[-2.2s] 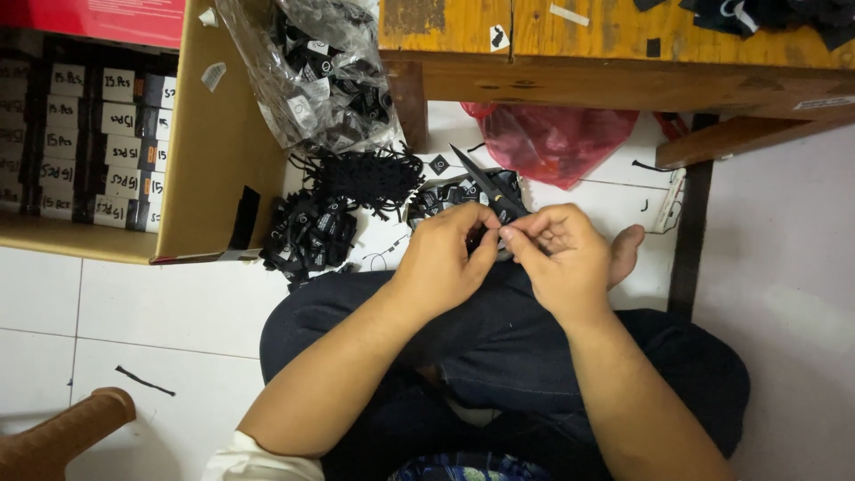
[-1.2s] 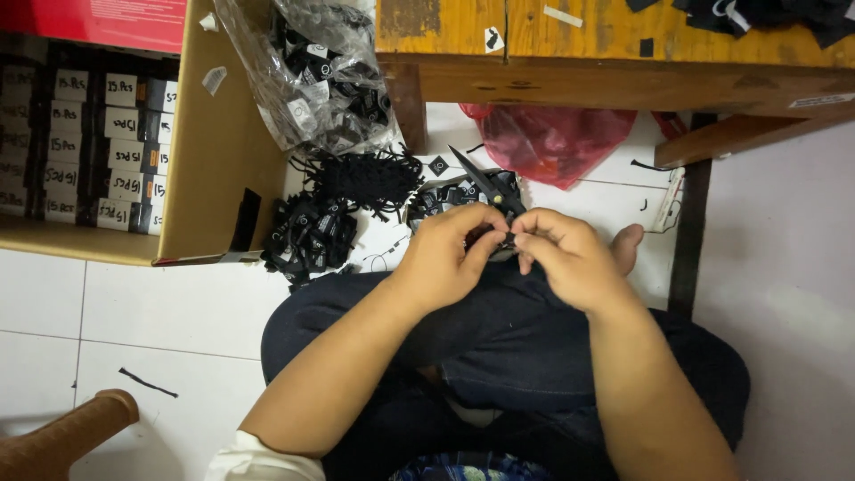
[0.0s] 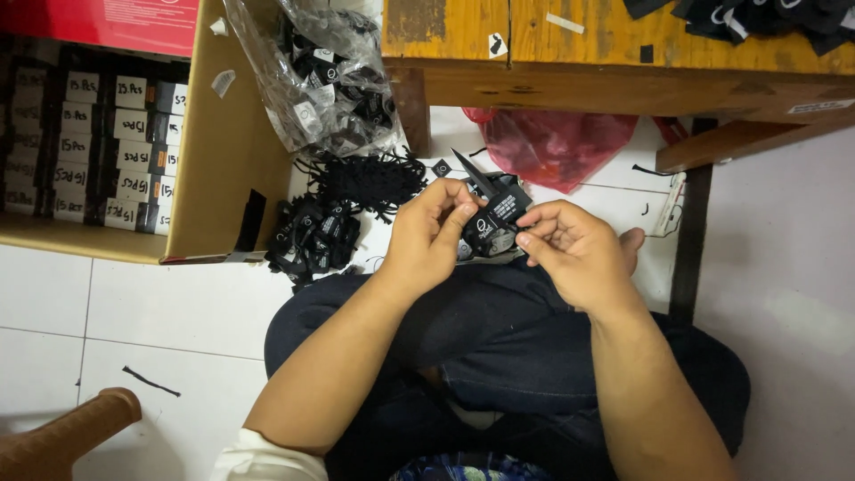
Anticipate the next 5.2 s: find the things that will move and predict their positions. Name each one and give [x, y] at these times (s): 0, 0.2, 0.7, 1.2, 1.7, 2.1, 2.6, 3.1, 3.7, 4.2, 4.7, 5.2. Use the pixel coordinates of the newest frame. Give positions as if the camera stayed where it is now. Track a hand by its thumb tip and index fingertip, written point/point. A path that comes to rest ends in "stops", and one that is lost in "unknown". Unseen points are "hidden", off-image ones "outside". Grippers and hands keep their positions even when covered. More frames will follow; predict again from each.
tied bundle of black fabric labels: [496, 218] [494, 216] [494, 235] [503, 239] [508, 233] [509, 229] [505, 223] [505, 220] [509, 221] [508, 221] [509, 225] [510, 242]
left hand: [475, 205]/[473, 210] [469, 200]/[467, 205] [493, 231]/[489, 227] [503, 247]/[505, 219] [497, 247]/[499, 206] [496, 247]/[494, 205] [504, 253]/[498, 188] [502, 247]/[493, 191] [499, 235]/[490, 195] [509, 251]/[496, 191] [501, 237]/[503, 206] [505, 250]/[505, 237]
right hand: [519, 240]/[522, 222] [518, 244]/[520, 223] [519, 236]/[523, 191] [499, 254]/[501, 216] [515, 244]/[524, 224] [518, 232]/[522, 218] [508, 239]/[516, 219] [509, 230]/[517, 234] [508, 234]/[524, 244] [512, 230]/[519, 237] [524, 237]/[527, 219] [512, 248]/[521, 238]

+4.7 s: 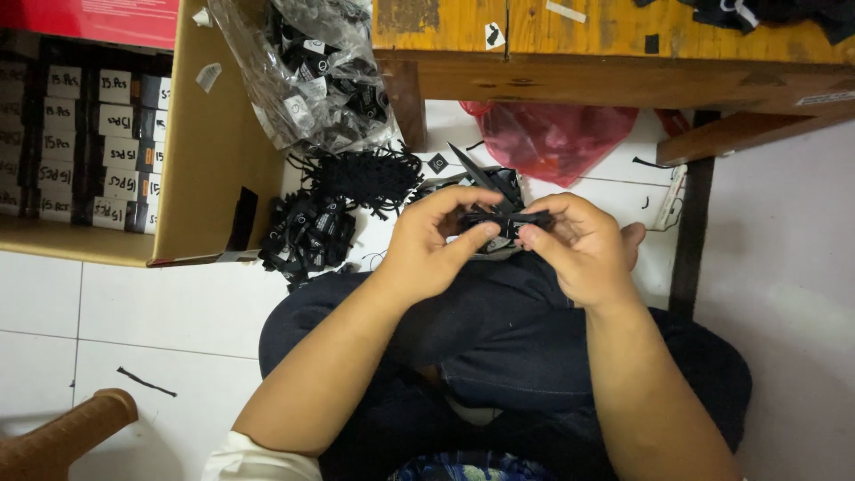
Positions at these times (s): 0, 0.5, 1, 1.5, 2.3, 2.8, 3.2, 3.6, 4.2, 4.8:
tied bundle of black fabric labels: [508, 220] [508, 238] [504, 232] [505, 231] [495, 231] [496, 227] [484, 236] [474, 258] [447, 200] [420, 183]
left hand: [499, 233]/[502, 202] [503, 247]/[503, 234] [497, 256]/[499, 227] [510, 245]/[502, 201] [501, 248]/[500, 217] [492, 255]/[498, 214] [454, 245]/[459, 229] [446, 266]/[450, 253] [427, 226]/[433, 213] [409, 201]/[415, 194]
right hand: [523, 233]/[525, 214] [510, 245]/[519, 234] [507, 256]/[521, 227] [513, 243]/[522, 209] [517, 233]/[526, 203] [519, 226]/[527, 201] [521, 228]/[527, 207] [511, 261]/[508, 246] [469, 195]/[465, 186] [627, 245]/[629, 209]

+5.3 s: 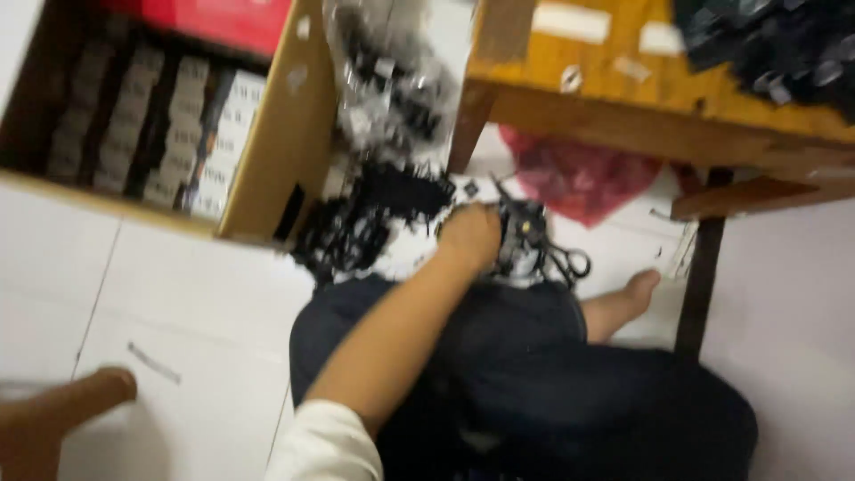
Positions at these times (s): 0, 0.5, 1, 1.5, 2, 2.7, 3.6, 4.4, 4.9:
loose stack of black fabric labels: hidden hidden [524, 260] [527, 259] [491, 211] [469, 198] [501, 219] [466, 204] [460, 208]
left hand: [490, 226]/[485, 226] [471, 235]/[470, 235] [512, 264]/[531, 262] [484, 208]/[512, 252] [484, 235]/[492, 223] [469, 225]/[473, 197] [489, 234]/[493, 207] [462, 196]/[451, 172] [460, 200]/[453, 189]
right hand: [576, 301]/[570, 268] [532, 316]/[515, 294] [535, 280]/[535, 257] [532, 257]/[530, 260] [527, 258]/[531, 234] [463, 260]/[467, 250] [498, 236]/[543, 185] [492, 229]/[493, 221] [458, 276]/[452, 264]

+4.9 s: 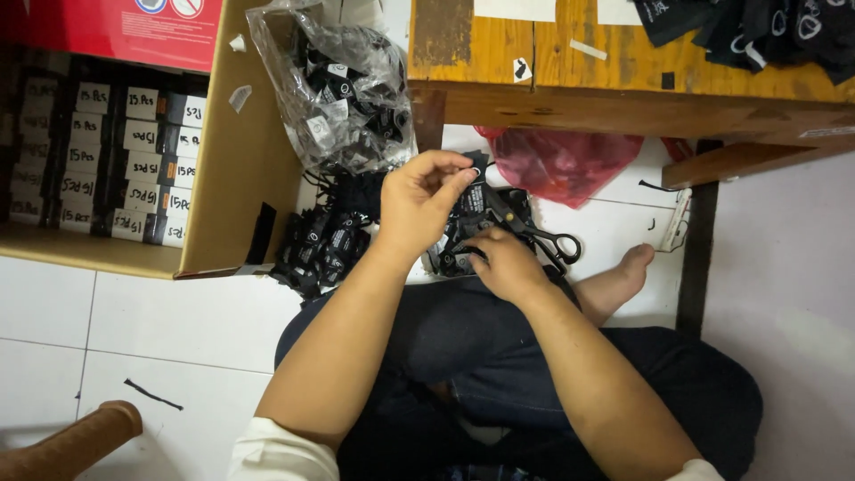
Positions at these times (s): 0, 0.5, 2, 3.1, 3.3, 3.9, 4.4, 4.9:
loose stack of black fabric labels: [474, 184] [468, 177] [504, 185] [515, 205] [522, 208] [515, 200] [518, 209] [517, 208]
left hand: [474, 176]/[467, 164] [465, 178]/[464, 158] [496, 199]/[500, 177] [507, 220]/[507, 204] [498, 209]/[505, 199] [512, 213]/[504, 194] [516, 217]/[505, 198] [508, 207]/[509, 186]
right hand: [472, 256]/[466, 245] [466, 263]/[465, 248] [523, 206]/[520, 203] [526, 219]/[530, 203] [545, 208]/[548, 184] [530, 206]/[545, 189] [526, 213]/[532, 199] [527, 213]/[533, 209]

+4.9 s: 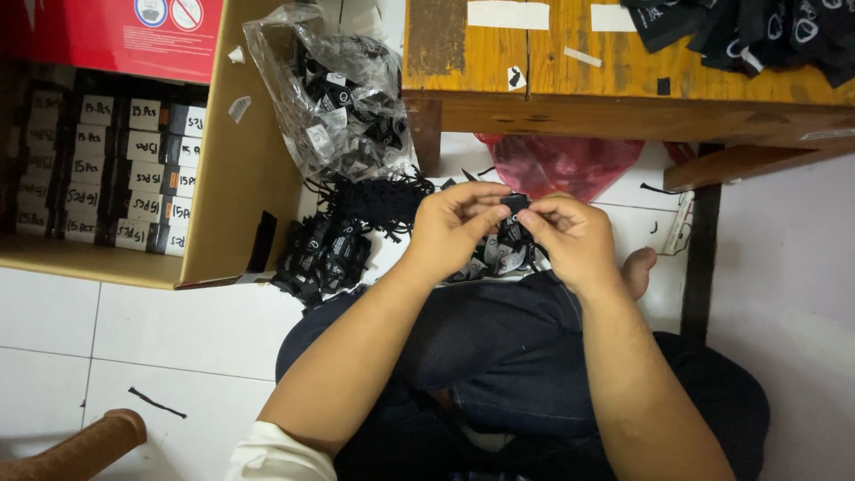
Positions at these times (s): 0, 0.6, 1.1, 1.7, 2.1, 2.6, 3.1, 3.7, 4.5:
left hand: [505, 212]/[505, 191] [506, 216]/[503, 204] [510, 221]/[504, 201] [504, 213]/[501, 190] [512, 216]/[509, 197] [511, 213]/[510, 200] [510, 222]/[515, 209] [501, 213]/[502, 205] [490, 214]/[491, 204]
right hand: [524, 217]/[530, 213] [522, 221]/[529, 207] [522, 215]/[526, 203] [530, 211]/[534, 201] [534, 208]/[538, 198] [528, 210]/[531, 200] [521, 224]/[525, 213] [510, 227]/[515, 214] [510, 233]/[510, 219]

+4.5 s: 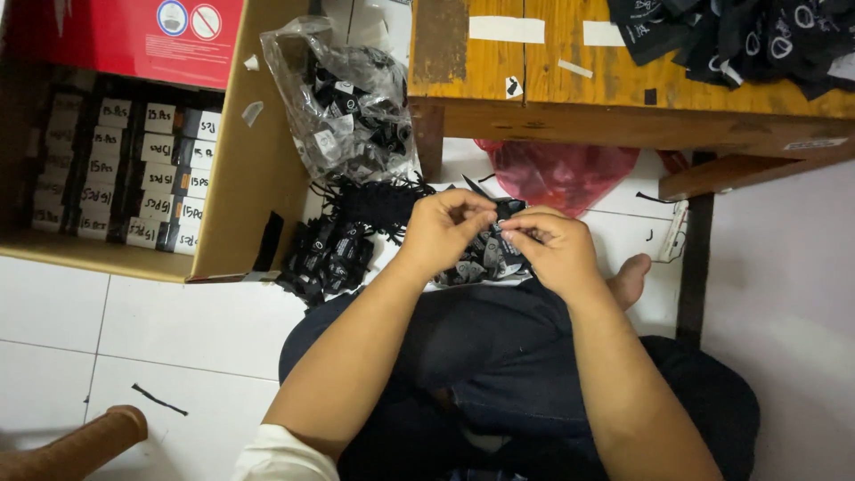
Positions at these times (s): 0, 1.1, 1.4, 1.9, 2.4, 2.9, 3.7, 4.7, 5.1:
left hand: [490, 219]/[491, 209] [469, 229]/[479, 214] [468, 234]/[480, 218] [482, 230]/[497, 194] [485, 237]/[499, 195] [481, 234]/[498, 204] [484, 228]/[494, 205] stops
right hand: [509, 238]/[509, 224] [519, 226]/[522, 214] [512, 231]/[518, 212] [506, 240]/[513, 207] [501, 246]/[503, 215] [499, 247]/[501, 221] [496, 236]/[501, 222] [502, 230]/[500, 220] [498, 230]/[498, 215]

